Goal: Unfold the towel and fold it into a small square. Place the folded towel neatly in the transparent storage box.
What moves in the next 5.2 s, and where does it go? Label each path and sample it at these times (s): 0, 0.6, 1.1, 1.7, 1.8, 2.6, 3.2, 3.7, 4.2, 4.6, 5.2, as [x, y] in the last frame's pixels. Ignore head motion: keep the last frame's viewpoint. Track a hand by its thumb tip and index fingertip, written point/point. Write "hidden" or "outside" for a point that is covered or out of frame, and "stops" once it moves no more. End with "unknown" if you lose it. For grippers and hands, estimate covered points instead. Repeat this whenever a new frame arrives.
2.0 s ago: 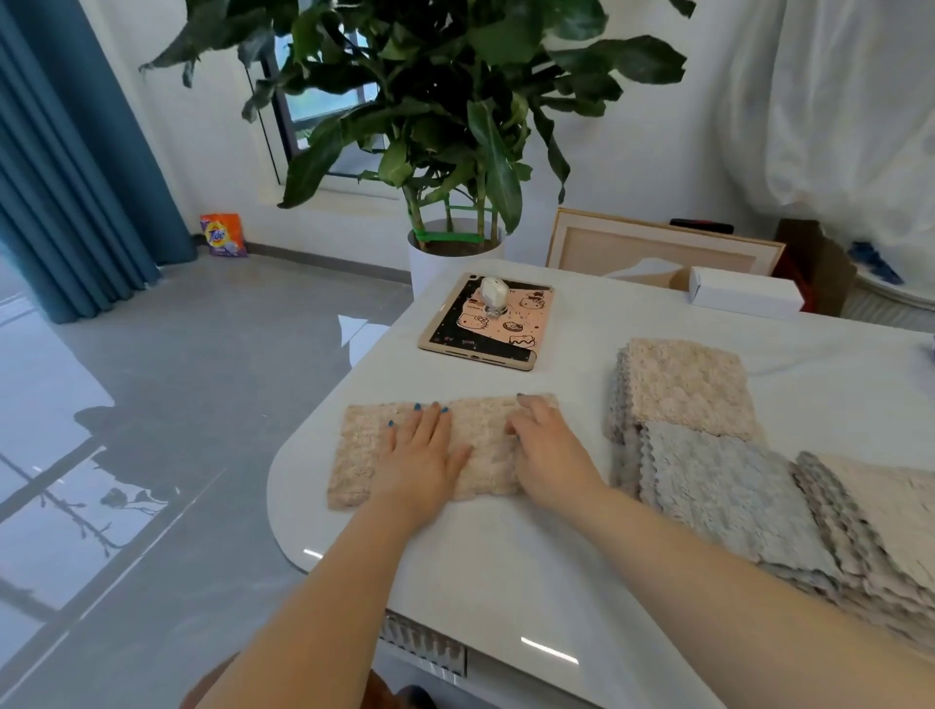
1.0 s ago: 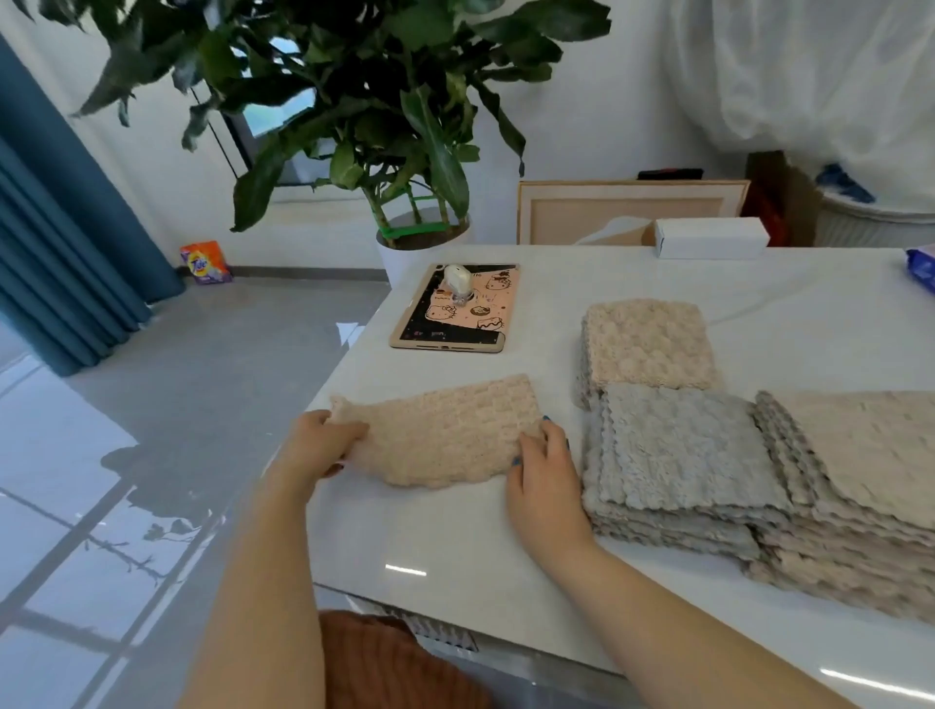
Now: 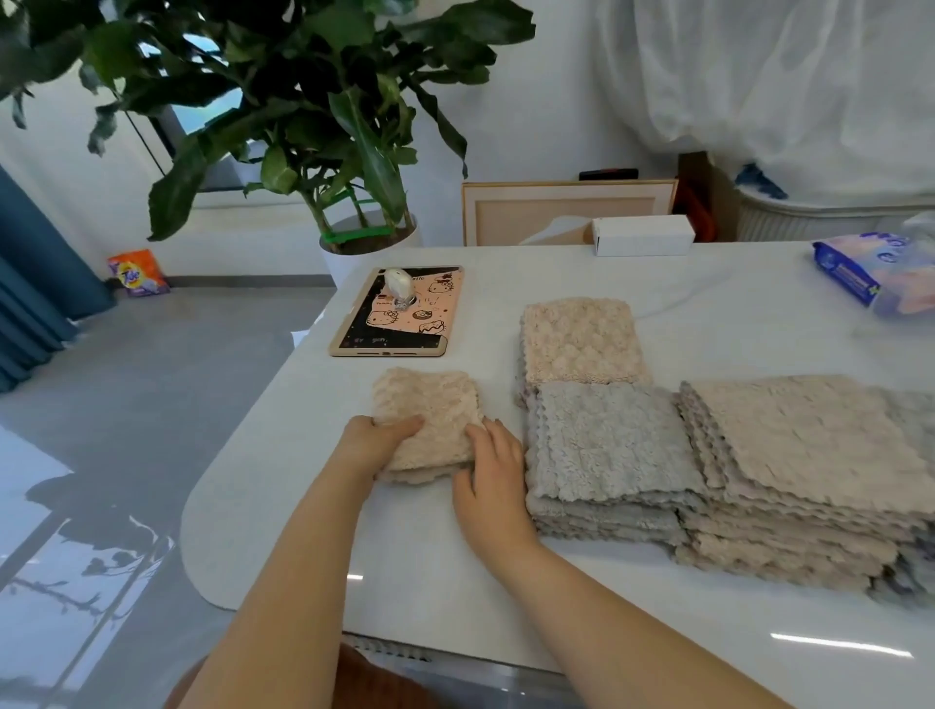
beige textured towel: [427, 421] [436, 377] [529, 405] [609, 429] [598, 429] [600, 436] [563, 424] stops
gray folded towels: [913, 431] [913, 431] [913, 431] [913, 431] [913, 431] [913, 431] [913, 431] outside outside outside outside
left hand: [422, 417]/[401, 429] [418, 343]/[441, 354] [476, 421]/[535, 467] [628, 428]/[603, 407] [610, 397]/[590, 386] [632, 439]/[619, 395] [823, 381]/[806, 367] outside outside outside outside
right hand: [470, 466]/[463, 427] [435, 446]/[465, 386] [540, 442]/[539, 424] [690, 455]/[705, 405] [696, 456]/[669, 408] [681, 483]/[661, 462] outside outside outside outside outside

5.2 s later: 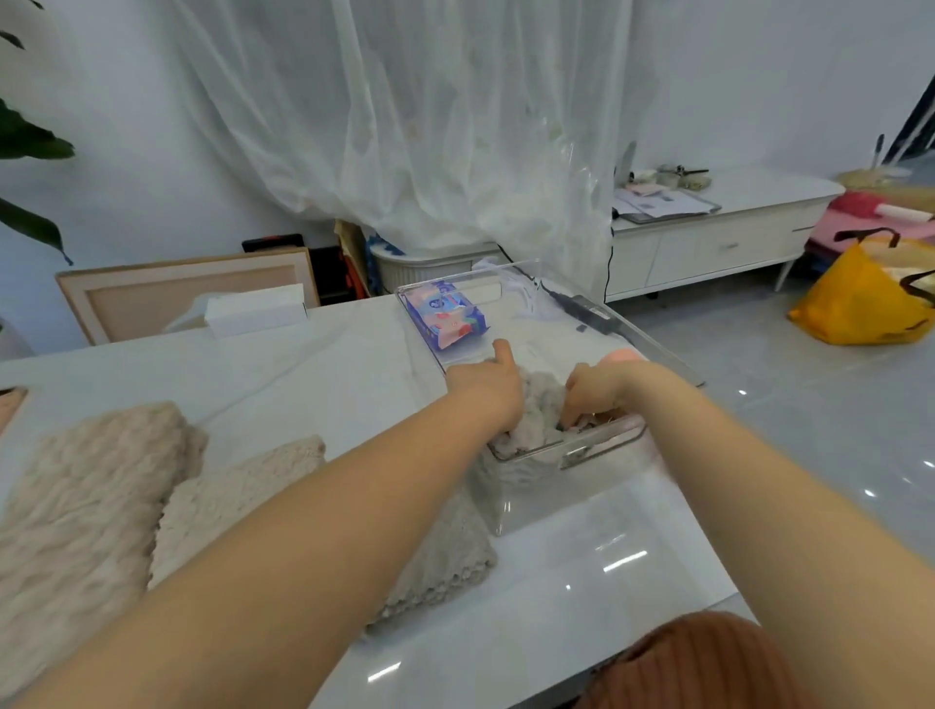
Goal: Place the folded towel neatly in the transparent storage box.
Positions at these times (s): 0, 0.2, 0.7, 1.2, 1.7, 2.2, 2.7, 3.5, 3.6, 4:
gray folded towels: [535, 412] [533, 446] [535, 451] [526, 465] [520, 516] stops
gray folded towels: [446, 548] [446, 548] [446, 548] [446, 548] [413, 547] [425, 544] [462, 421] [567, 433] [559, 441] [556, 449]
transparent storage box: [541, 380] [541, 380] [541, 380] [547, 400] [546, 417] stops
left hand: [498, 403]/[496, 327] [499, 428]/[500, 370] [478, 436]/[488, 414] [479, 441]/[487, 429] [394, 486]/[393, 425] [404, 527]/[417, 506] [440, 394]/[433, 357] [509, 453]/[522, 424] [504, 471]/[516, 431] [528, 420]/[537, 396]
right hand: [568, 431]/[574, 416] [580, 445]/[563, 438] [581, 469]/[553, 476] [548, 497]/[561, 512] [553, 422]/[579, 453] [532, 411]/[536, 436] [496, 441]/[483, 397] [607, 409]/[594, 412] [602, 431]/[593, 435] [600, 421]/[609, 411]

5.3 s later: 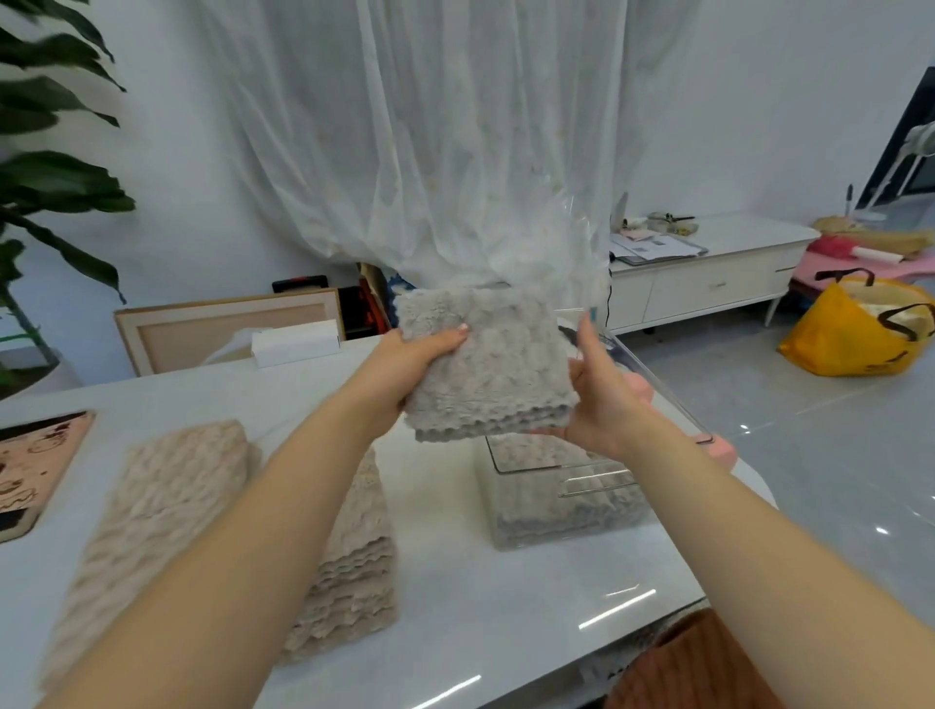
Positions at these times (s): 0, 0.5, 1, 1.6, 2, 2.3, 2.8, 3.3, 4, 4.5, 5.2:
gray folded towels: [485, 363] [549, 435] [544, 454] [478, 508] [473, 522] [451, 517] [466, 520] stops
beige folded towels: [358, 512] [358, 512] [358, 512] [358, 512] [358, 512] [358, 512] [316, 521] [267, 508] [490, 357] [479, 406] [461, 440]
transparent storage box: [570, 446] [570, 446] [570, 446] [496, 465] [493, 472] stops
left hand: [473, 330]/[469, 324] [519, 423]/[530, 375] [501, 465]/[496, 459] [436, 518]/[437, 481] [429, 535]/[438, 489] [399, 424]/[405, 403] [381, 567]/[360, 470] [292, 461]/[312, 460] [434, 331]/[440, 349] [440, 420]/[450, 368] [426, 462]/[428, 434]
right hand: [572, 315]/[498, 362] [585, 448]/[582, 442] [571, 478]/[559, 413] [521, 540]/[495, 444] [522, 568]/[482, 483] [517, 534]/[498, 467] [366, 493]/[355, 486] [370, 467]/[371, 473] [524, 355]/[503, 354] [489, 410]/[514, 395] [480, 472]/[480, 419]

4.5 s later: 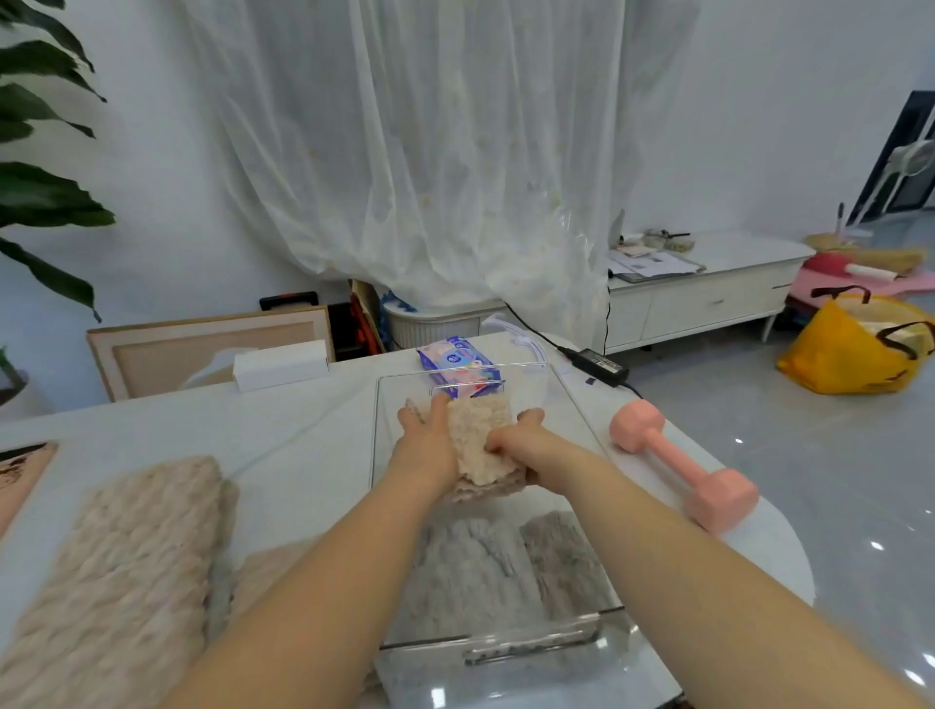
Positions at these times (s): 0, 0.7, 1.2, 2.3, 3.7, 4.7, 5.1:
beige folded towels: [479, 443] [459, 479] [461, 480] [442, 482] hidden hidden hidden
beige folded towels: [266, 573] [266, 573] [266, 573] [302, 644] [464, 462] [439, 517] [439, 517]
beige folded towel: hidden hidden hidden [343, 688] hidden [310, 628] [236, 489]
left hand: [436, 457]/[447, 399] [420, 502]/[423, 469] [420, 497]/[425, 465] [337, 607]/[352, 575] [422, 460]/[439, 419] outside/[333, 642] [254, 515]/[262, 497]
right hand: [490, 446]/[516, 427] [480, 514]/[479, 452] [498, 495]/[488, 471] [499, 484]/[493, 480] [475, 455]/[490, 440] [298, 510]/[311, 512] [335, 441]/[321, 488]

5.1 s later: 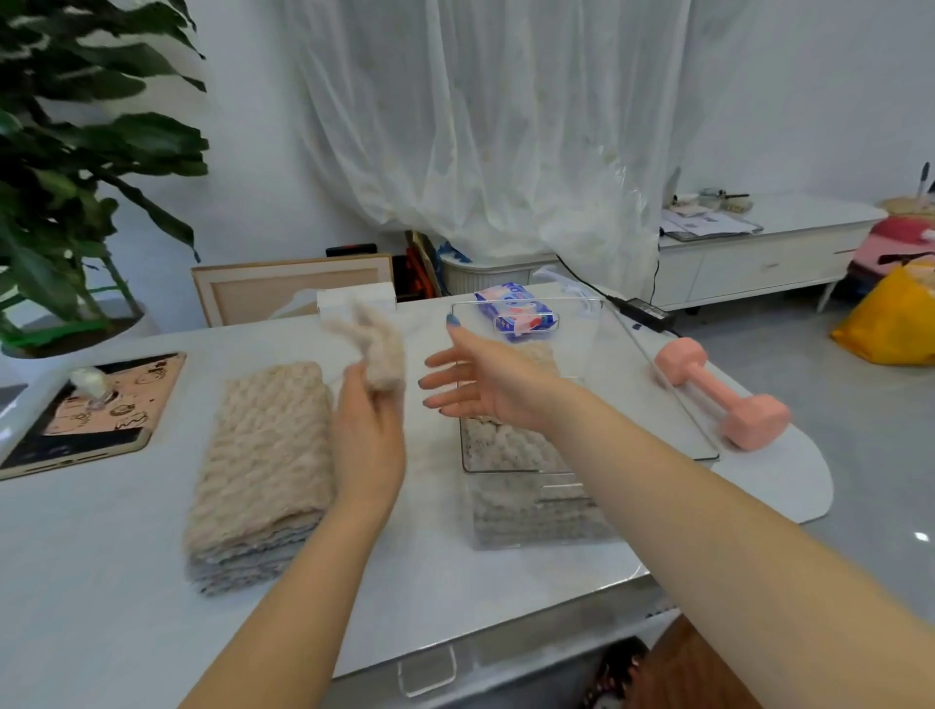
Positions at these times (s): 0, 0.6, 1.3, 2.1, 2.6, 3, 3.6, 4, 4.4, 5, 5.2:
beige textured towel: [260, 482] [260, 482] [260, 482] [264, 491] [262, 411] [459, 309] [580, 316] [566, 328] [566, 375] [573, 374] [581, 394]
beige folded towel: [375, 351] [526, 321] [520, 363] [505, 365] stops
left hand: [382, 376]/[385, 367] [498, 315]/[479, 260] [502, 346]/[485, 314] [283, 447]/[248, 426] [214, 378]/[228, 384] [445, 305]/[432, 293] [561, 282]/[597, 304] [560, 320]/[561, 324] [541, 365]/[523, 334] [539, 361]/[526, 340] [494, 329]/[489, 320]
right hand: [441, 327]/[425, 367] [540, 338]/[542, 341] [539, 358]/[571, 370] [328, 440]/[330, 455] [282, 378]/[281, 371] [484, 295]/[500, 284] [604, 328]/[585, 304] [587, 357]/[570, 325] [580, 405]/[580, 392] [584, 380]/[580, 383] [562, 332]/[544, 330]

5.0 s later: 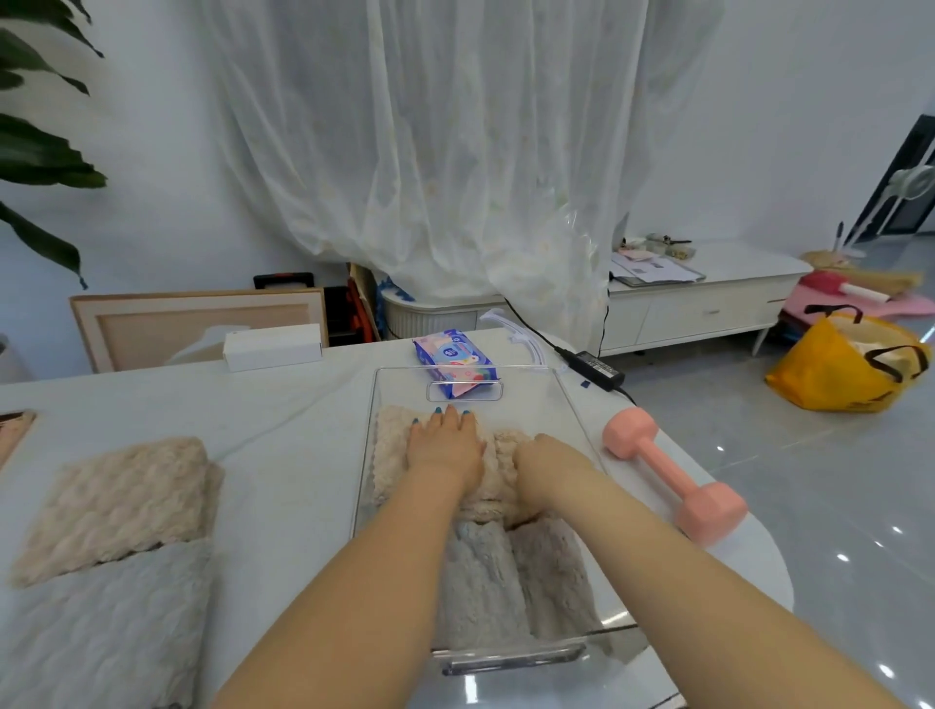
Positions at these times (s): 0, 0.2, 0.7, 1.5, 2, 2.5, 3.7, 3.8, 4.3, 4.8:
beige textured towel: [511, 465] [520, 491] [520, 491] [520, 491] [520, 491] [520, 491] hidden hidden hidden hidden
beige quilted towel: [120, 504] [120, 504] [95, 503] [100, 415] [455, 377] [463, 422] [469, 460] [476, 459] [405, 487] [405, 487]
gray scalloped towel: [105, 629] [105, 629] [105, 629] [105, 629] [105, 629] [105, 629] [105, 629] [105, 629] [105, 629] [82, 651]
left hand: [475, 440]/[462, 411] [418, 409]/[415, 394] [81, 539]/[18, 551] [62, 422]/[111, 424] [443, 385]/[415, 368] [462, 430]/[433, 418] [472, 465]/[456, 430] [473, 466]/[459, 429] [353, 414]/[353, 387] [54, 638]/[20, 666]
right hand: [524, 472]/[520, 472] [497, 419]/[477, 412] [146, 530]/[140, 537] [152, 415]/[135, 397] [485, 398]/[495, 393] [474, 433]/[495, 430] [509, 500]/[500, 438] [511, 502]/[501, 447] [417, 402]/[397, 388] [109, 640]/[175, 609]

